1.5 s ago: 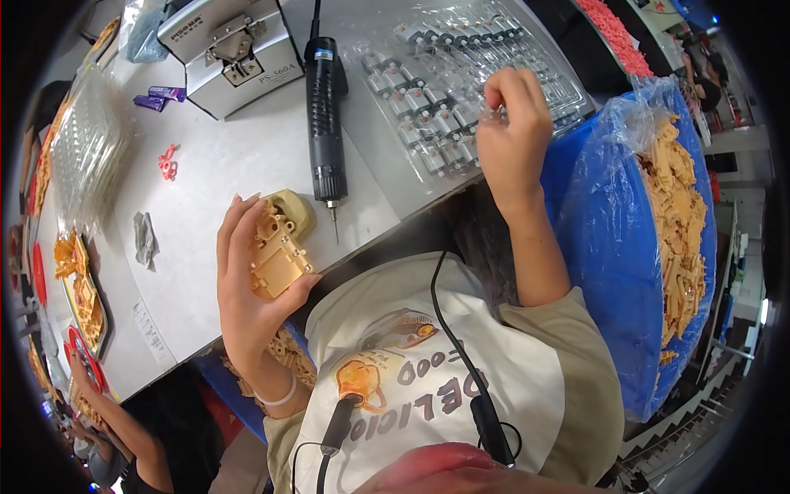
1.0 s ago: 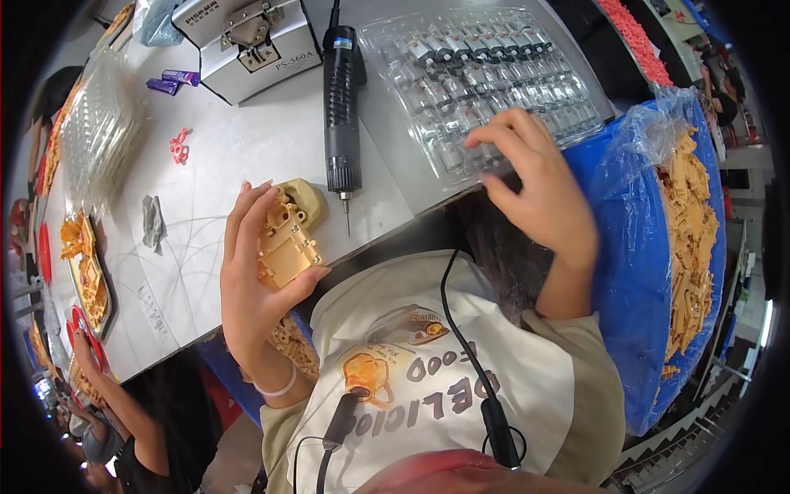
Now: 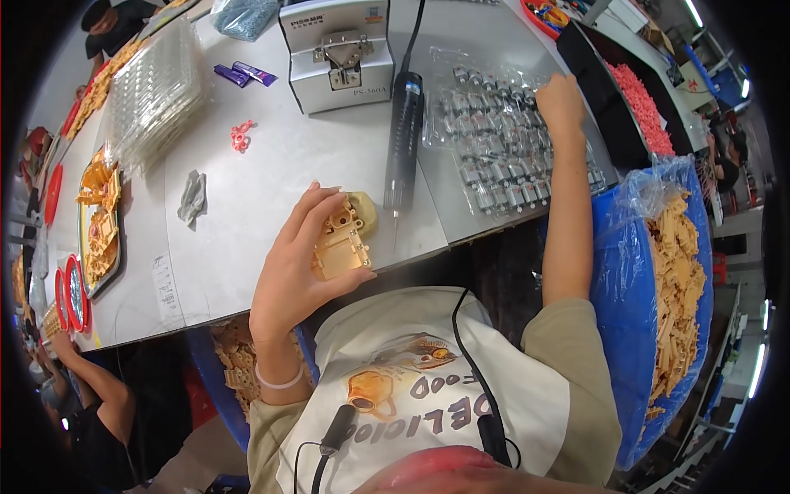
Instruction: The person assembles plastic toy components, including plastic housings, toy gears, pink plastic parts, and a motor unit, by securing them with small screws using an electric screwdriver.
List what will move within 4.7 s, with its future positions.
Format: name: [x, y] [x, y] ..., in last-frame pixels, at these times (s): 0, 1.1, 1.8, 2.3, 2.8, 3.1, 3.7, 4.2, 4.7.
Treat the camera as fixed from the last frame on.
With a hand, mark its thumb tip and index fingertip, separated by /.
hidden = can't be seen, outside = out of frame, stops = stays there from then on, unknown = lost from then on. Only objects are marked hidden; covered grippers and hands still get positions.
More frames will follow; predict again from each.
small tan plastic housing: [339, 241] [347, 243] [359, 241] [363, 248] [354, 244] [354, 244] [366, 244] [351, 240] [352, 244]
small silver motor: hidden [347, 215] [358, 217] [354, 216] [351, 215] [351, 216] [365, 208] [350, 212] [353, 219]
pink plastic ring bracket: hidden hidden hidden hidden [330, 167] [368, 206] [357, 211] [349, 214] [351, 220]
empty clear plastic tray: [494, 101] [471, 104] stops
left hand: [364, 273]/[342, 202] [378, 276]/[327, 181] [373, 271]/[339, 188] [374, 269]/[342, 197] [371, 270]/[339, 187] [373, 271]/[339, 184] [381, 260]/[344, 184] [360, 240]/[334, 193] [357, 229]/[349, 213]
right hand: [544, 88]/[549, 85] [362, 215]/[340, 200] [280, 137]/[270, 132] [260, 140]/[263, 130] [337, 167]/[322, 154] [375, 214]/[355, 199] [352, 220]/[358, 205] [388, 165]/[392, 137] [404, 164]/[425, 119]

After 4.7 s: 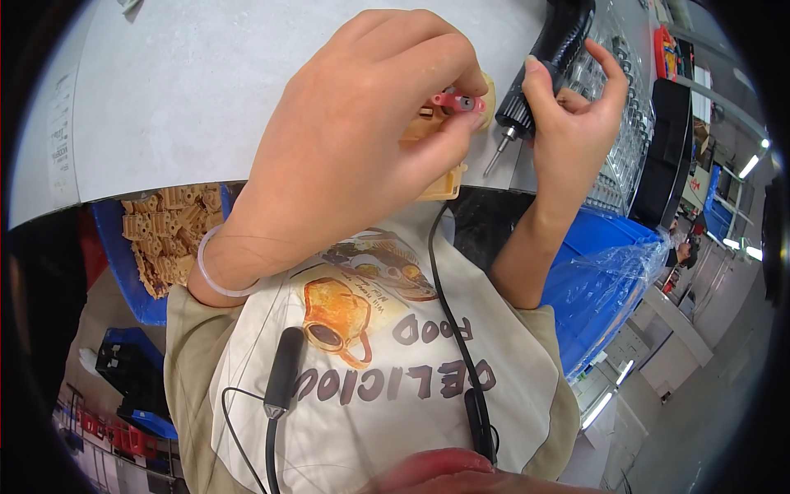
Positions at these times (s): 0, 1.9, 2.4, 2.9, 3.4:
small tan plastic housing: [438, 138] [462, 89] [444, 122] stops
small silver motor: [464, 104] hidden [474, 84] [474, 83] [478, 88]
pink plastic ring bracket: [459, 103] hidden [467, 84] [468, 83] [474, 89]
black electric screwdriver: [552, 56] hidden hidden [678, 81] [663, 104]
left hand: [456, 120]/[467, 93] [454, 103]/[473, 79] [449, 96]/[458, 71] [462, 93]/[473, 73] [444, 94]/[458, 74]

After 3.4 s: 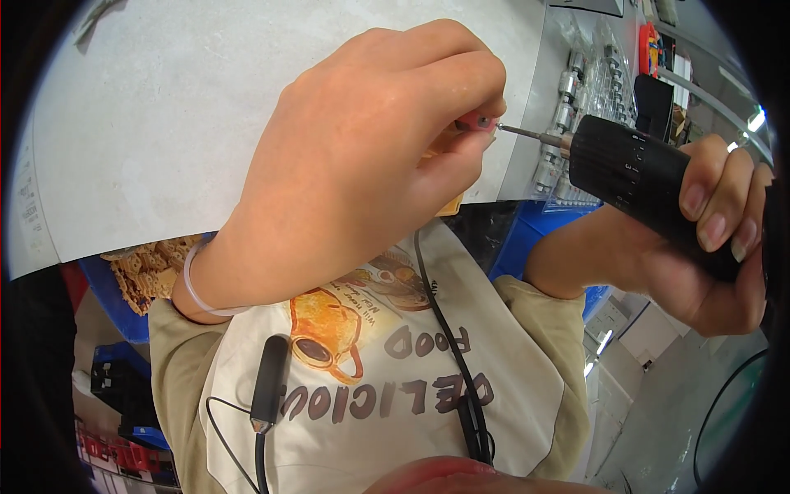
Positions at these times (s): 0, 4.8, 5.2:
small tan plastic housing: [447, 161] [464, 154] [450, 151]
black electric screwdriver: [673, 191] [704, 211] [643, 134]
left hand: [445, 123]/[463, 106] [484, 117]/[474, 93] [476, 146]/[484, 86]
right hand: [765, 278]/[759, 243] [766, 288]/[758, 252] [652, 94]/[649, 77]

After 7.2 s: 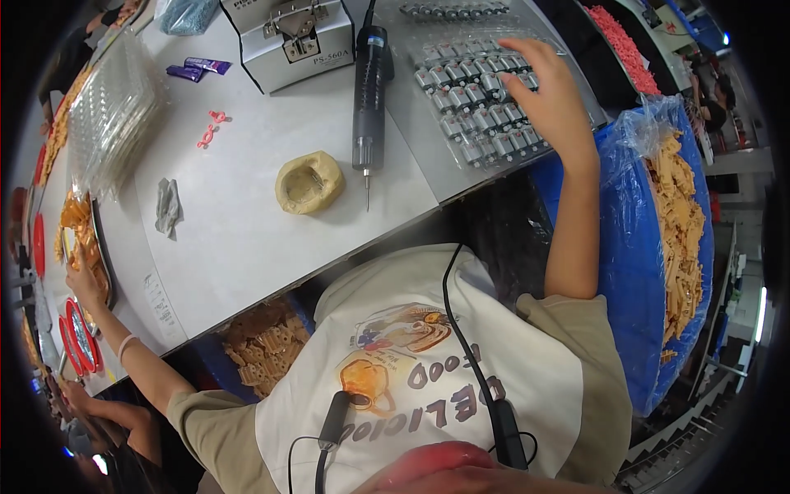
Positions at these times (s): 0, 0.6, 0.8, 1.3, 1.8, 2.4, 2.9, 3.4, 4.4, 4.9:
empty clear plastic tray: [484, 59] [473, 63] [467, 71] [467, 85] [475, 84] outside hidden [112, 112] [107, 118] [107, 118]
left hand: [77, 249]/[73, 257] [97, 189]/[85, 168] [153, 158]/[149, 128] [222, 197]/[224, 171] [261, 257]/[261, 235] [267, 252]/[270, 234] [289, 253]/[284, 233] [308, 248]/[301, 234] [298, 261]/[300, 241] [281, 267]/[280, 245]
right hand: [508, 71]/[504, 37] [495, 48]/[487, 40] [523, 41]/[528, 36] [522, 132]/[509, 124] [531, 129]/[524, 118] outside unknown

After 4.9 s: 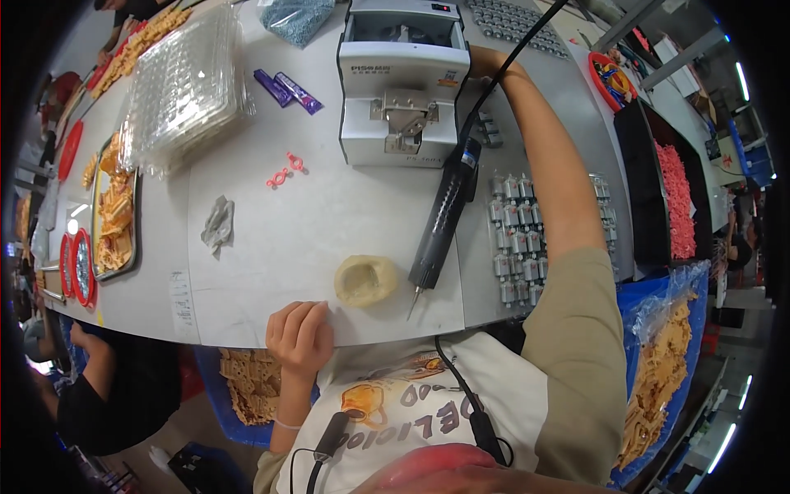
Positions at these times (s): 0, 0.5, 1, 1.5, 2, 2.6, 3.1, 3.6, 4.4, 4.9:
large tan plastic housing: hidden hidden hidden hidden [472, 74] [493, 75] [655, 83] [381, 278] [362, 289] [363, 289]
left hand: [314, 319]/[322, 304] [311, 322]/[319, 305] [310, 328]/[319, 310] [309, 325]/[319, 309] [304, 323]/[313, 308] [310, 324]/[317, 307] [324, 317]/[332, 299] [354, 327]/[323, 284] [376, 330]/[368, 275] [387, 339]/[373, 272]
right hand: [441, 71]/[430, 55] [408, 50]/[398, 36] [411, 50]/[400, 34] [429, 51]/[428, 31] [475, 72]/[482, 71] [463, 72]/[465, 56] [661, 62]/[658, 51] [361, 236]/[368, 224] [546, 110]/[558, 96] [530, 123]/[534, 106]

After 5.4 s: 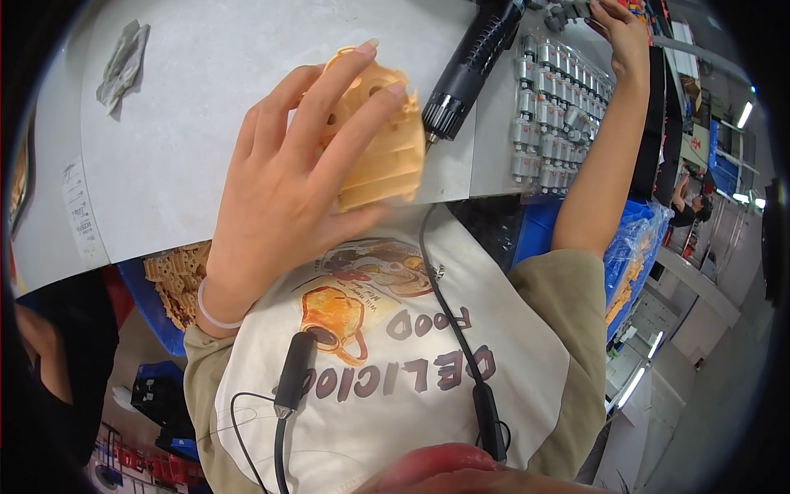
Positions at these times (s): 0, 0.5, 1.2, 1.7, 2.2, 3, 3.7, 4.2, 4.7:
large tan plastic housing: [368, 132] [357, 135] stops
bunch of small silver motors: [568, 12] [562, 13] [562, 19] [562, 23] [603, 19] [583, 12] [566, 8] [591, 30] [624, 68]
left hand: [377, 202]/[395, 99] [331, 190]/[375, 114] [342, 187]/[375, 116] [339, 184]/[375, 113] [339, 186]/[376, 114] [334, 184]/[376, 113] [344, 187]/[373, 113] [344, 188]/[376, 113] [337, 186]/[380, 112]
right hand: [594, 4]/outside outside outside outside outside [614, 78]/[616, 70] [565, 1]/outside outside [610, 71]/[611, 51]

